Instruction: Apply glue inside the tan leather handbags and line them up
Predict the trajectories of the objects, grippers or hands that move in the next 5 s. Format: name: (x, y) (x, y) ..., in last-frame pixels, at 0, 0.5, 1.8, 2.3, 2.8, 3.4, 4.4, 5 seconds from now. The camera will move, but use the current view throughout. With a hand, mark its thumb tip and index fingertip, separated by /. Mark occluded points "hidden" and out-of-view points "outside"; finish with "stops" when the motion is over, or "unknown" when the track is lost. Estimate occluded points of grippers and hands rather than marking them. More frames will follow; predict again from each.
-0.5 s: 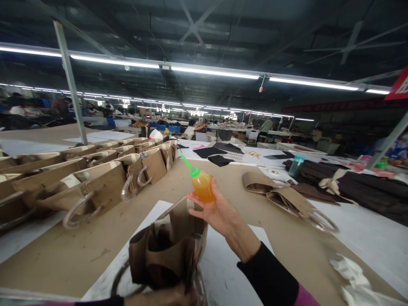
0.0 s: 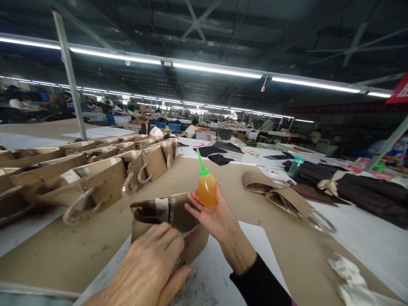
glue squeeze bottle with green nozzle: (207, 189) (214, 197) (219, 203) (239, 220) (267, 244) (252, 230) (249, 236) (248, 258)
tan leather handbag: (170, 228) (166, 243) (176, 251) (179, 242) (168, 266) stops
right hand: (218, 183)/(204, 190) (226, 186)/(208, 198) (230, 194)/(211, 200) (250, 211)/(231, 217) (269, 250)/(273, 226) (253, 236)/(258, 217) (250, 240)/(254, 224) (248, 263)/(250, 241)

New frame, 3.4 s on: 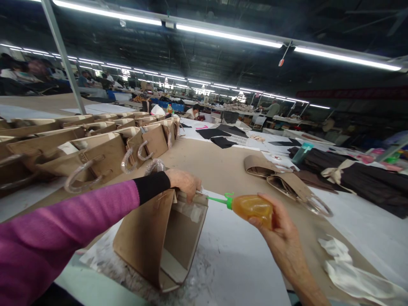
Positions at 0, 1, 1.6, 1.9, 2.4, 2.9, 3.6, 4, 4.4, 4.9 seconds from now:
glue squeeze bottle with green nozzle: (251, 209) (247, 215) (243, 234) (242, 249) (235, 250) (233, 235) (225, 232) (225, 233) (224, 235) (225, 240)
tan leather handbag: (162, 235) (163, 236) (162, 235) (162, 235) (159, 221) (157, 209) (160, 237) (157, 252) (157, 257) (156, 257)
right hand: (251, 216)/(259, 198) (248, 218)/(254, 204) (243, 239)/(247, 219) (241, 254)/(244, 232) (235, 253)/(238, 232) (234, 235)/(237, 224) (225, 232)/(229, 221) (224, 233)/(229, 223) (225, 234)/(228, 225) (225, 239)/(227, 229)

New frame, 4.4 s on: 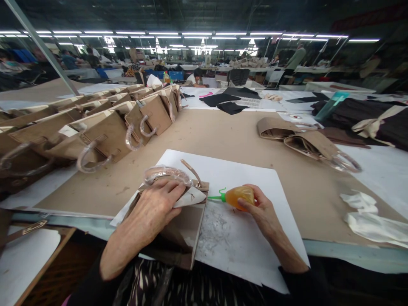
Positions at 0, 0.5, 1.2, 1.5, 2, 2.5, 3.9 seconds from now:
glue squeeze bottle with green nozzle: (239, 198) (240, 203) (240, 226) (241, 237) (239, 231) (245, 252) (238, 217)
tan leather handbag: (173, 221) (173, 221) (173, 227) (171, 229) (170, 223) stops
right hand: (240, 197)/(242, 189) (240, 201)/(242, 193) (241, 226)/(241, 212) (242, 238)/(241, 222) (239, 231)/(240, 217) (244, 249)/(243, 236) (236, 218)/(242, 205)

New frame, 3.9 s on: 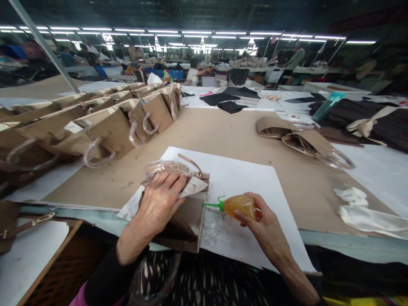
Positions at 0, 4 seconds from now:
tan leather handbag: (175, 211) (75, 157)
left hand: (180, 191)/(186, 178) (37, 142)/(49, 146)

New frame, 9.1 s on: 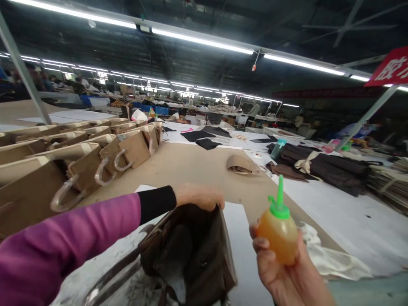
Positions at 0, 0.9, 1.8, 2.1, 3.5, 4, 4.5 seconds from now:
glue squeeze bottle with green nozzle: (277, 234) (229, 186) (204, 197) (200, 199) (216, 204) (252, 243) (254, 225)
tan leather handbag: hidden (181, 249) (165, 229) (157, 229) (171, 223) (164, 236) (158, 249)
right hand: (287, 226)/(265, 220) (241, 181)/(224, 182) (209, 185)/(201, 186) (205, 186)/(193, 191) (224, 192)/(208, 198) (257, 229)/(243, 229) (255, 227)/(264, 208)

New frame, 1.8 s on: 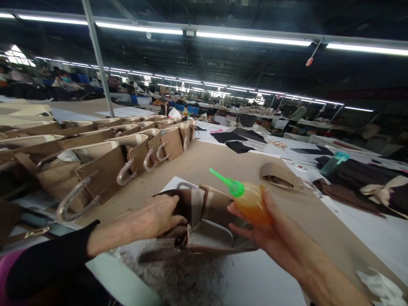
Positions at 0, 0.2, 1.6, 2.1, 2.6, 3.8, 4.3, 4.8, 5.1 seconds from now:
glue squeeze bottle with green nozzle: (251, 202) (247, 203) (266, 213) (308, 270) (309, 250) (296, 233) (293, 232) (289, 239) (285, 252)
tan leather handbag: (207, 223) (198, 220) (209, 218) (202, 229) (195, 239) stops
left hand: (185, 221)/(179, 214) (184, 223)/(175, 199) (204, 191)/(208, 195) unknown
right hand: (261, 191)/(245, 190) (257, 191)/(237, 193) (278, 203)/(253, 204) (319, 256)/(293, 250) (312, 252)/(324, 233) (298, 238)/(303, 223) (296, 235)/(302, 220) (293, 243)/(294, 227) (287, 257)/(289, 238)

